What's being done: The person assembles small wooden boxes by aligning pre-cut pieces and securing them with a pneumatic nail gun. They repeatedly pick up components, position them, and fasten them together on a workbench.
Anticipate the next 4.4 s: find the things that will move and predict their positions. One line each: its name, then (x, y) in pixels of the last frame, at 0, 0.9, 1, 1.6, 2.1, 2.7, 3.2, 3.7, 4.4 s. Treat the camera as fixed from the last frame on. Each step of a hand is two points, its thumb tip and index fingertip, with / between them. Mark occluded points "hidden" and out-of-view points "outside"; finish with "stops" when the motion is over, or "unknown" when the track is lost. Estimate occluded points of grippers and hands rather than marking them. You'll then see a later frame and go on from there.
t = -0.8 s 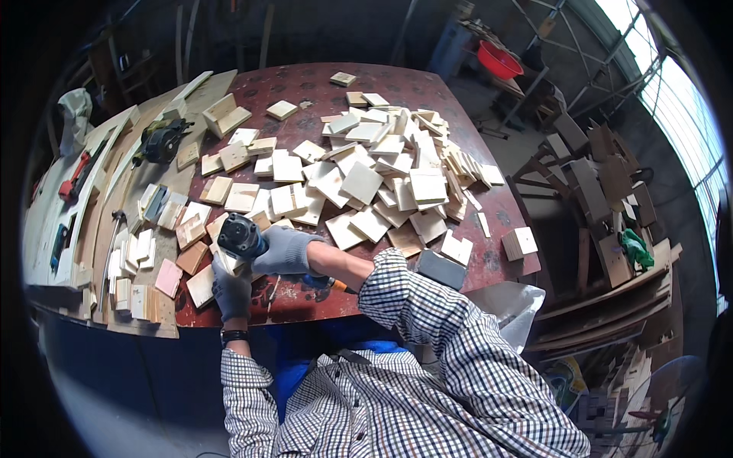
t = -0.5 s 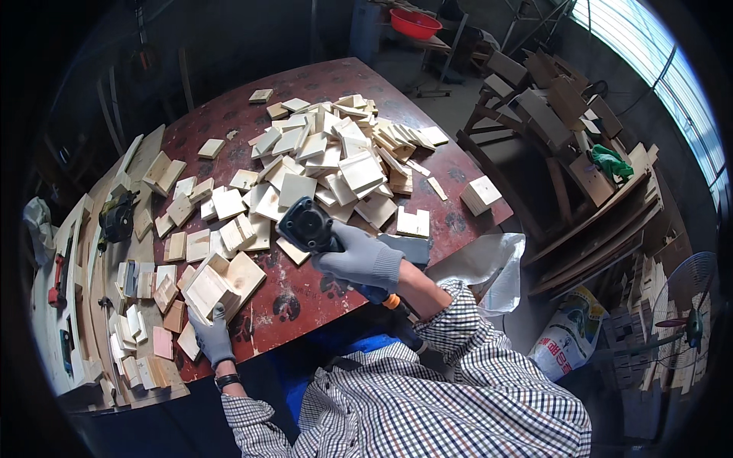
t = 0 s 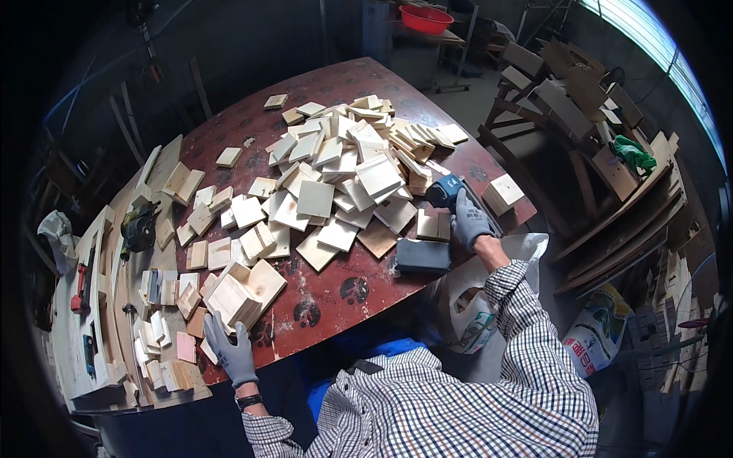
square light wooden panel: (229, 298) (229, 298) (228, 298) (246, 286) (230, 325) (221, 347) (258, 279) (298, 308) (291, 296)
left hand: (237, 327)/(214, 315) (249, 339)/(225, 328) (250, 339)/(227, 325) (252, 337)/(226, 327) (231, 354)/(236, 332) (231, 374)/(237, 355) (273, 368)/(269, 360) (258, 323)/(217, 302) (256, 327)/(221, 304)
right hand: (452, 216)/(463, 190) (258, 300)/(260, 274) (243, 300)/(251, 280) (263, 274)/(271, 281) (266, 315)/(268, 310) (265, 342)/(264, 324) (307, 262)/(301, 262) (319, 296)/(326, 297) (313, 290)/(319, 292)

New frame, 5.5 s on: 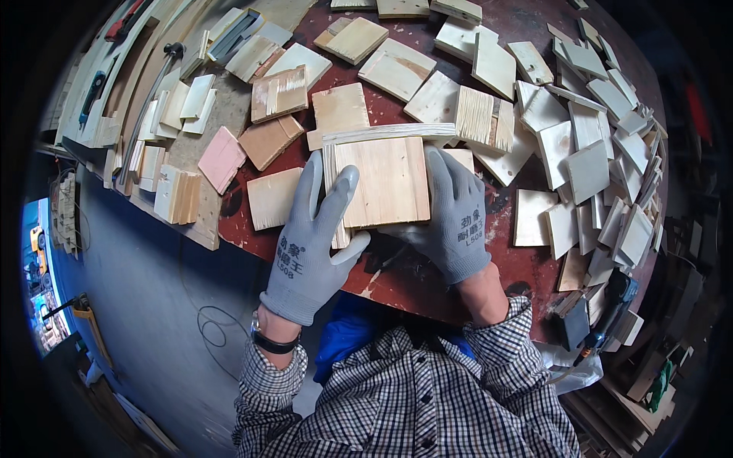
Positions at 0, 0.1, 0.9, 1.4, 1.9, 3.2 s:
square light wooden panel: (383, 181) (387, 181) (378, 187) (372, 177) (362, 155) (376, 136)
left hand: (356, 239)/(351, 165) (354, 237)/(355, 166) (372, 235)/(355, 173) (378, 220)/(348, 161) (360, 198)/(338, 140) (346, 177)/(352, 85)
right hand: (384, 228)/(432, 149) (390, 223)/(428, 153) (391, 220)/(420, 157) (384, 218)/(419, 153) (384, 203)/(412, 142) (601, 292)/(625, 290)

